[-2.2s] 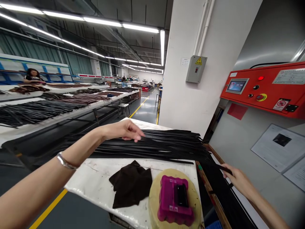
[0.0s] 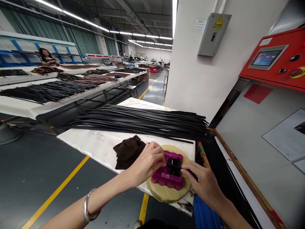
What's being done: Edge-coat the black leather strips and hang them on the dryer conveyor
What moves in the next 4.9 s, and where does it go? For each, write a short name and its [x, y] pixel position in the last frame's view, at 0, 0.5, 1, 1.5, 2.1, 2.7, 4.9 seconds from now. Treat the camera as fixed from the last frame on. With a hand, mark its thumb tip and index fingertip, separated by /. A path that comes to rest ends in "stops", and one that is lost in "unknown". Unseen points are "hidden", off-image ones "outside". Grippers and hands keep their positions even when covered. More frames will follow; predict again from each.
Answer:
long black leather strip: [189, 171] [189, 167] [185, 165] [190, 164] [191, 168] [188, 169] hidden
left hand: [167, 163]/[163, 166] [179, 167]/[178, 170] [183, 170]/[180, 170] [186, 172]/[185, 171] [145, 144]/[151, 149] [135, 157]/[141, 159] unknown
right hand: [184, 170]/[181, 172] [198, 167]/[196, 171] [202, 162]/[197, 170] [207, 164]/[198, 164] [187, 168]/[183, 169] [183, 169]/[178, 170] unknown

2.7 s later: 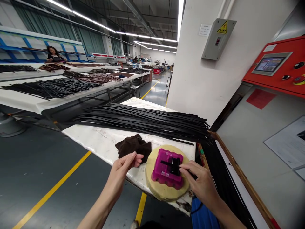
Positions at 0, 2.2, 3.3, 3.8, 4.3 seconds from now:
long black leather strip: [188, 170] hidden hidden [244, 126] hidden

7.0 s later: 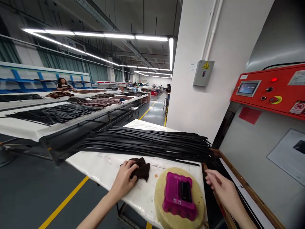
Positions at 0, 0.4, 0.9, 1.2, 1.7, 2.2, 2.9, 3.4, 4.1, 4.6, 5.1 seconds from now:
long black leather strip: [138, 155] [142, 153] [151, 150] [172, 141] [212, 149] [196, 170] [197, 176] [201, 188] [201, 191] [201, 191] [202, 188]
left hand: [134, 180]/[141, 172] [147, 159]/[150, 158] [146, 150]/[147, 150] [139, 130]/[138, 134] [202, 147]/[202, 148] [189, 168]/[184, 169] [179, 170]/[179, 177] [179, 179]/[175, 185] [181, 183]/[177, 189] [178, 183]/[174, 189] [191, 188]/[189, 193]
right hand: [208, 176]/[204, 174] [186, 163]/[185, 165] unknown

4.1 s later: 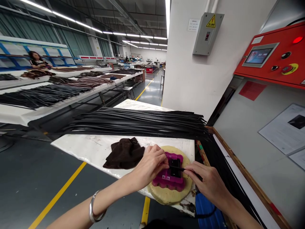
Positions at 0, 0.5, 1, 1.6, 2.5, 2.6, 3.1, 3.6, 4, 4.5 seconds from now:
long black leather strip: [190, 171] [190, 171] [190, 169] [188, 168] [192, 166] [192, 169] [189, 171] [189, 172] [196, 172] [201, 174]
left hand: [169, 164]/[165, 169] [167, 164]/[162, 169] [179, 167]/[177, 171] [184, 173]/[182, 175] [154, 161]/[159, 156] [146, 163]/[152, 156] [139, 164]/[143, 155] stops
right hand: [187, 171]/[184, 172] [185, 170]/[182, 172] [198, 168]/[196, 173] [204, 160]/[197, 168] [189, 166]/[186, 169] [188, 167]/[184, 170] [185, 170]/[180, 172] [188, 172]/[183, 173] [195, 174]/[190, 173] [201, 175]/[197, 174]

